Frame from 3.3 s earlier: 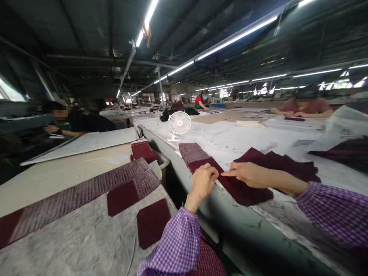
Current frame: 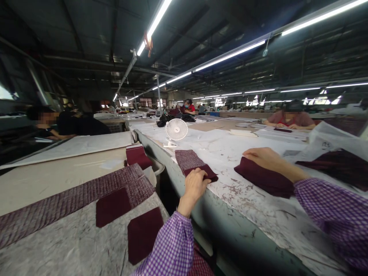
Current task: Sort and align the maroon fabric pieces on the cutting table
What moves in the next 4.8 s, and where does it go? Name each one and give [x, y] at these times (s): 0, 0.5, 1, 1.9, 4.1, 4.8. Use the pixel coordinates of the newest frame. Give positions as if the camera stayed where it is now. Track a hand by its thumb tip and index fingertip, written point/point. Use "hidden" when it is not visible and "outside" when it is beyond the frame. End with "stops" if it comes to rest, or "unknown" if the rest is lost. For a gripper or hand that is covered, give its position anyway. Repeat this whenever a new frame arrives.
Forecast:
maroon fabric piece: [202, 170] [203, 168] [213, 177] [234, 198] stops
left hand: [210, 180]/[209, 178] [199, 170]/[201, 175] unknown
right hand: [247, 155]/[243, 157] [214, 170]/[212, 174] [206, 175]/[203, 172] [236, 186]/[227, 171] unknown

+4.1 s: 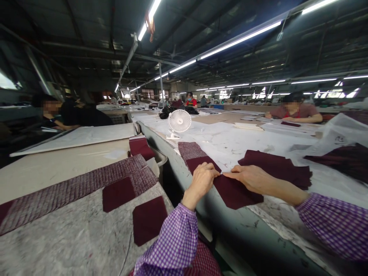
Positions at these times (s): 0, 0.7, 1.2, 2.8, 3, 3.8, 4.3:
maroon fabric piece: [237, 192] [236, 190] [235, 189] [274, 164] stops
maroon fabric piece: [201, 163] [201, 163] [201, 163] [156, 152] [204, 161] [244, 189] [245, 192]
left hand: [217, 173]/[220, 177] [209, 174]/[213, 177] [210, 181]/[211, 174] [171, 153]/[177, 155] [204, 165]/[205, 165] [224, 160]/[222, 167] [229, 174]/[233, 175]

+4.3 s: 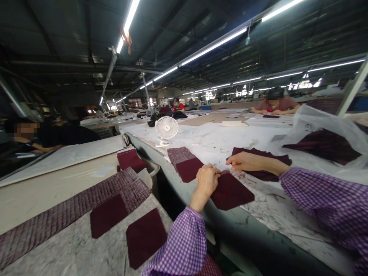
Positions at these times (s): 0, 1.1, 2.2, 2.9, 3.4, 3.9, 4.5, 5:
maroon fabric piece: [231, 191] [230, 192] [226, 192] [223, 191] [223, 189] [254, 163] [260, 158] [260, 158]
maroon fabric piece: [189, 169] [189, 169] [189, 169] [189, 169] [189, 169] [189, 169] [186, 163] [197, 173]
left hand: [218, 174]/[222, 174] [218, 174]/[221, 177] [206, 177]/[209, 179] [196, 177]/[198, 180] [198, 182]/[199, 174] [199, 174]/[199, 171] [186, 165]/[188, 165] unknown

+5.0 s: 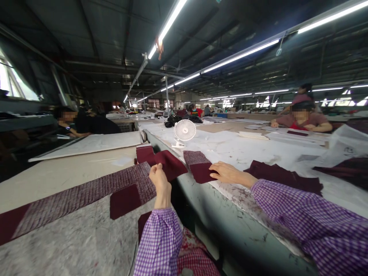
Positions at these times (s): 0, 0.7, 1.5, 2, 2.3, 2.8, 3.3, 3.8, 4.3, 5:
maroon fabric piece: [217, 178] [237, 200] [250, 199] [250, 198] [250, 198] [249, 198] [250, 198] [248, 199] [245, 197] [244, 198]
right hand: [212, 174]/[209, 171] [241, 187]/[232, 174] [251, 178]/[245, 180] [249, 178]/[248, 182] [249, 179]/[250, 184] [256, 180]/[249, 182] [248, 180]/[241, 179] [249, 181]/[240, 182] unknown

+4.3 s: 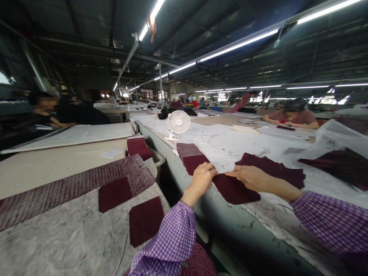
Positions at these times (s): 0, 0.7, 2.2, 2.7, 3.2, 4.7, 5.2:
maroon fabric piece: [236, 189] [234, 190] [234, 189] [229, 184] [227, 185] [230, 183] [267, 169]
left hand: [216, 173]/[217, 177] [208, 173]/[212, 176] [210, 174]/[211, 177] [209, 168]/[212, 171] [204, 159]/[205, 156] [200, 160]/[200, 167] [199, 174]/[201, 170]

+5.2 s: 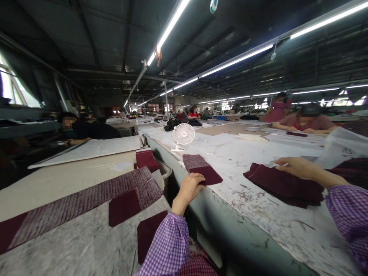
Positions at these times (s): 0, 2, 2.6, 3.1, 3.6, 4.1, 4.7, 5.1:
maroon fabric piece: [277, 179] [286, 180] stops
maroon fabric piece: [207, 175] [177, 173] [243, 199] [248, 209] [247, 209] [246, 210] [250, 206] [250, 202]
left hand: [206, 186]/[208, 181] [171, 165]/[175, 172] [244, 218]/[248, 225] [236, 186]/[238, 187] [236, 188]/[241, 190] [234, 187]/[240, 191] [234, 182]/[240, 182] [233, 184]/[238, 184]
right hand: [273, 167]/[277, 167] [210, 174]/[213, 182] [235, 194]/[228, 180] [248, 195]/[242, 188] [246, 185]/[245, 189] [246, 189]/[245, 192] [250, 175]/[243, 177] [245, 180]/[238, 181]

